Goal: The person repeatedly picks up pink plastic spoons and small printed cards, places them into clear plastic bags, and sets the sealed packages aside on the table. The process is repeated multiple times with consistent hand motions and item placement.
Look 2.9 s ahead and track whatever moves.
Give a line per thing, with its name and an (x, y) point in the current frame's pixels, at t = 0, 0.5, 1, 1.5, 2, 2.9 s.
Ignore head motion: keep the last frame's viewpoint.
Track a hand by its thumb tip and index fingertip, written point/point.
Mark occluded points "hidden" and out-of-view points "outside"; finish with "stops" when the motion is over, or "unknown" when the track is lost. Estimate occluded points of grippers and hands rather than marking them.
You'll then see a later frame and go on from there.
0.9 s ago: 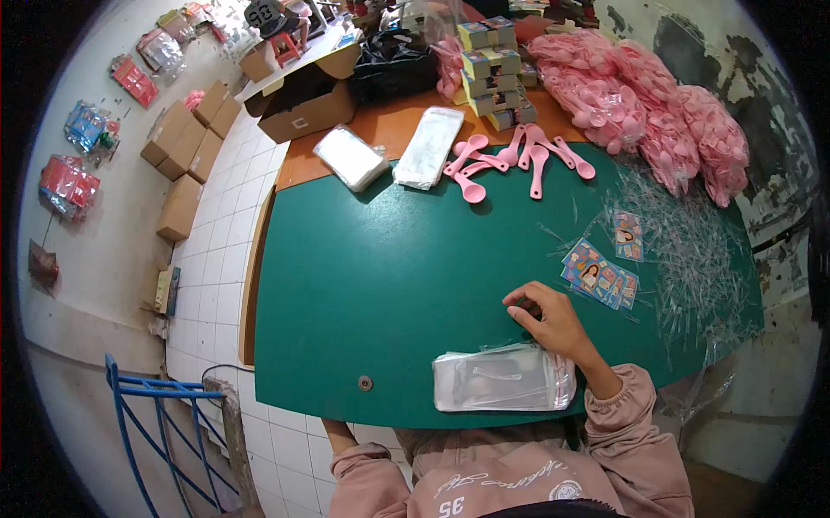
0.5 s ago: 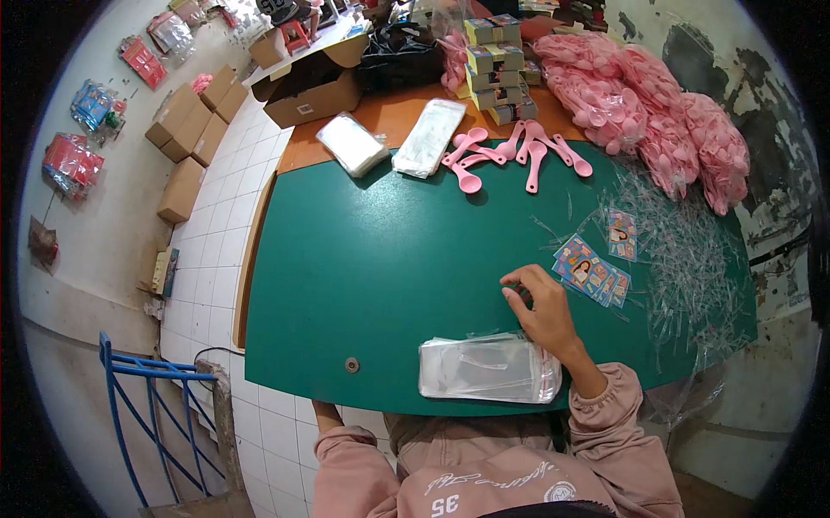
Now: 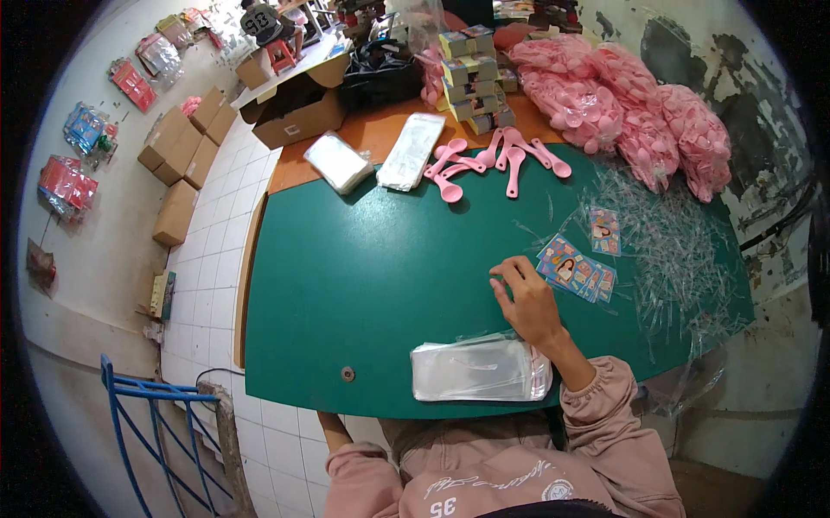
pink plastic spoon: (445, 186) (445, 186) (445, 186) (443, 181) (489, 219) (489, 244)
clear plastic bag: (477, 368) (477, 368) (477, 368) (474, 360) (475, 342) (453, 323)
left hand: (289, 409)/(294, 407) (243, 384)/(248, 376) (490, 335)/(490, 326) (492, 345)/(501, 324) (483, 318)/(485, 311) (460, 265)/(462, 253)
right hand: (497, 283)/(498, 273) (552, 250)/(555, 236) (493, 227)/(496, 219) (445, 191)/(448, 176) (497, 214)/(498, 205) (522, 225)/(526, 216)

